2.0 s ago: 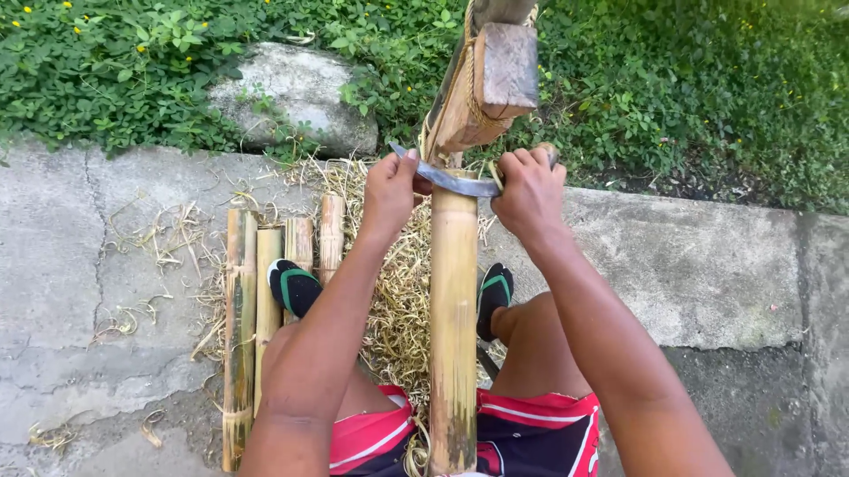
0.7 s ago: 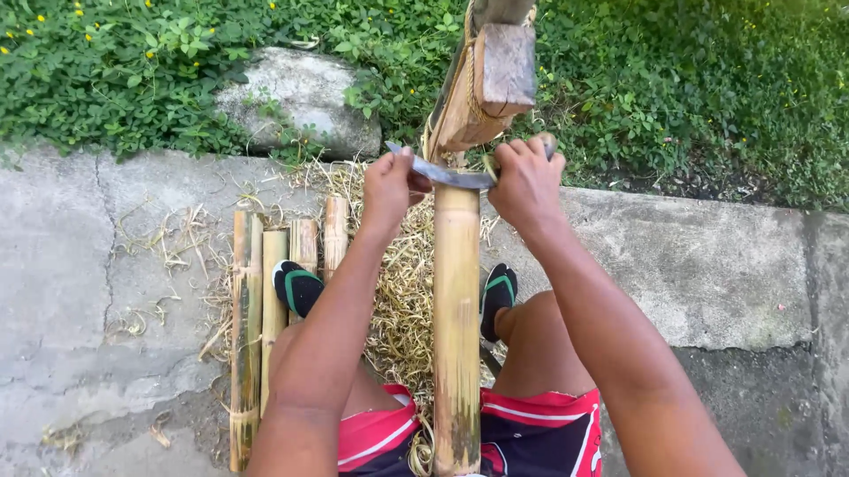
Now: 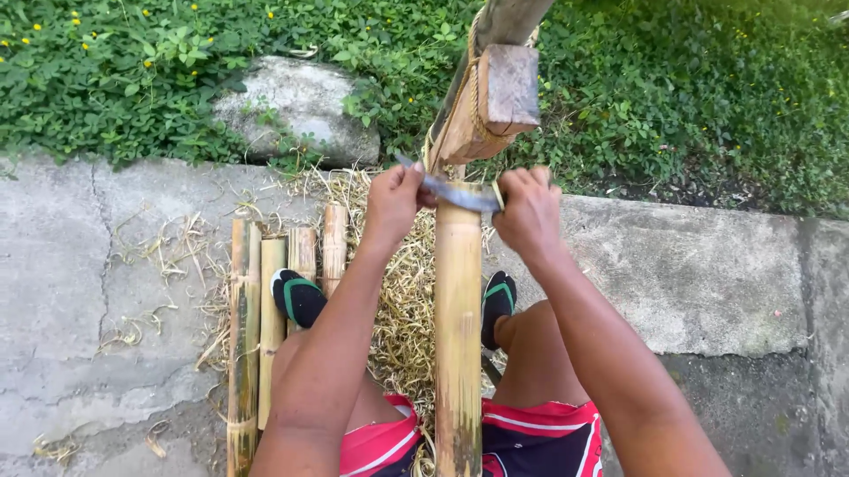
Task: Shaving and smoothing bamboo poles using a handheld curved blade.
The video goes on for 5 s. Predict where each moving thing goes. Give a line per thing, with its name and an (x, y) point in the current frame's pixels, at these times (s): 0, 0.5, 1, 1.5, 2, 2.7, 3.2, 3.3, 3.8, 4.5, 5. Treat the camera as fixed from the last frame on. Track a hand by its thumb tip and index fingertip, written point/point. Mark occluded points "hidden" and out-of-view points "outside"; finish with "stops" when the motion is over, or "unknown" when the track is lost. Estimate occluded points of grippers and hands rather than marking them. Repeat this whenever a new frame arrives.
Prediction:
curved steel knife: (475, 201) (515, 214) (569, 261) (576, 270) (526, 252) (478, 218) (465, 185) (463, 185) (483, 226) stops
left hand: (418, 162)/(429, 183) (465, 201)/(439, 184) (438, 169)/(439, 177) (487, 263)/(466, 236) (479, 262)/(461, 236) (419, 186)/(429, 200) (419, 173)/(432, 198) (417, 166)/(431, 188) (425, 194)/(437, 213) (421, 195)/(432, 211) (423, 189)/(431, 206)
right hand: (502, 198)/(502, 190) (538, 217)/(535, 211) (569, 280)/(568, 280) (559, 279)/(561, 279) (536, 262)/(556, 261) (506, 211)/(509, 203) (498, 183)/(498, 175) (499, 179)/(498, 173) (518, 217)/(520, 214) (519, 207)/(518, 206) (516, 208)/(519, 208)

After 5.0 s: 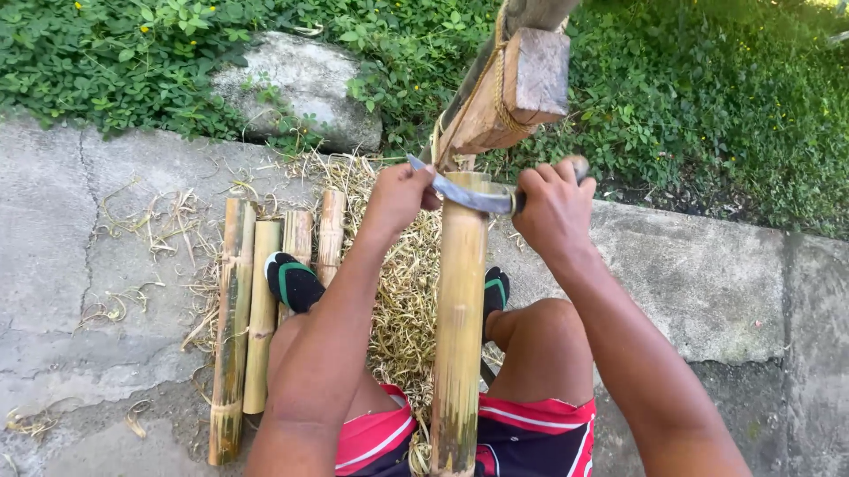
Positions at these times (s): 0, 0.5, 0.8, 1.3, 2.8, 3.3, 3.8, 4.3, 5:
curved steel knife: (490, 203) (472, 177) (482, 176) (476, 159) (487, 180) (475, 189) (479, 197) stops
left hand: (430, 167)/(437, 184) (413, 144)/(425, 165) (424, 140)/(437, 159) (418, 124)/(428, 147) (432, 143)/(438, 160) (420, 152)/(428, 169) (423, 156)/(433, 172) (427, 162)/(436, 179) (423, 164)/(429, 183)
right hand: (523, 192)/(526, 191) (510, 171)/(510, 166) (519, 169)/(521, 167) (513, 152)/(514, 152) (518, 179)/(518, 177) (506, 175)/(514, 177) (520, 182)/(518, 179) (517, 182)/(520, 182) (515, 188)/(520, 183)

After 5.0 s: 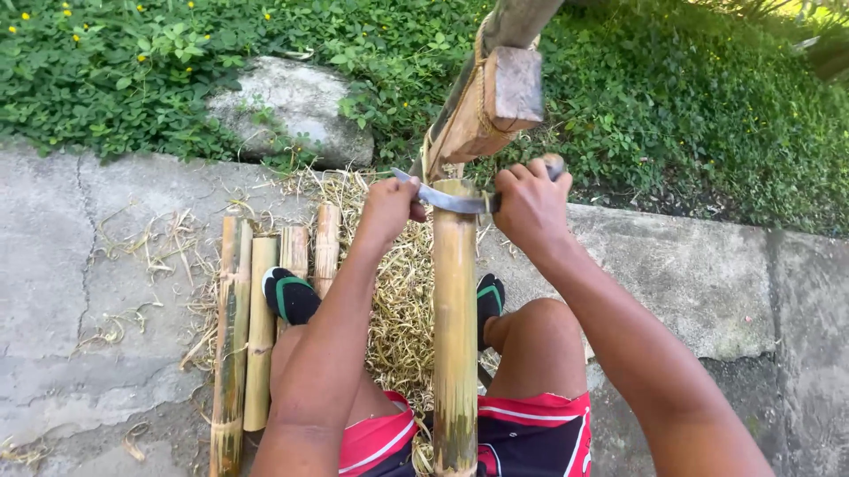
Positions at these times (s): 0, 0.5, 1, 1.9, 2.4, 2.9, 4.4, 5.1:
curved steel knife: (471, 205) (497, 209) (518, 217) (475, 221) (472, 219) (477, 219) (465, 181) (522, 231)
left hand: (411, 175)/(419, 194) (490, 253)/(433, 208) (474, 241)/(435, 199) (418, 186)/(425, 208) (412, 186)/(421, 204) (421, 187)/(425, 206) (417, 146)/(425, 169) (478, 258)/(466, 231)
right hand: (501, 194)/(505, 189) (529, 214)/(535, 210) (534, 230)/(547, 228) (508, 209)/(509, 206) (503, 209)/(506, 206) (507, 206)/(510, 201) (493, 176)/(498, 174) (541, 252)/(552, 250)

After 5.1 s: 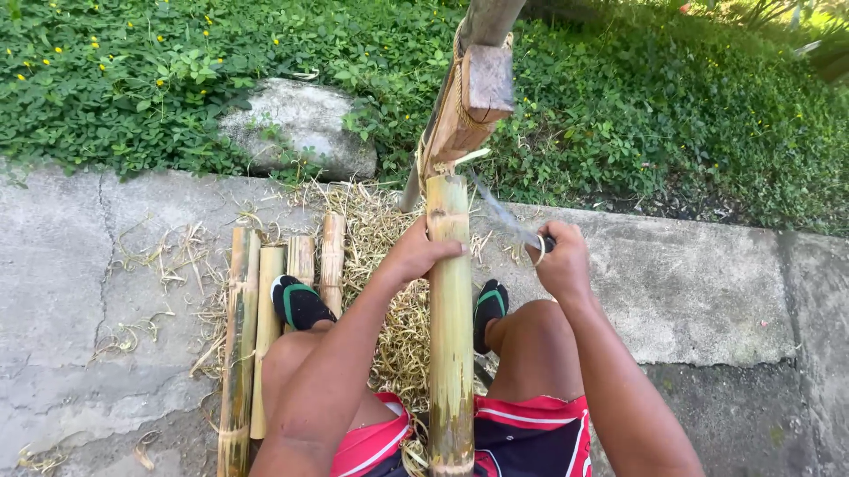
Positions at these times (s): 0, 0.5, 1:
curved steel knife: (511, 223) (467, 182) (466, 193)
left hand: (464, 248)/(454, 223) (416, 146)/(425, 167) (413, 162)/(422, 180)
right hand: (530, 243)/(541, 241) (496, 178)/(499, 180) (499, 186)/(499, 186)

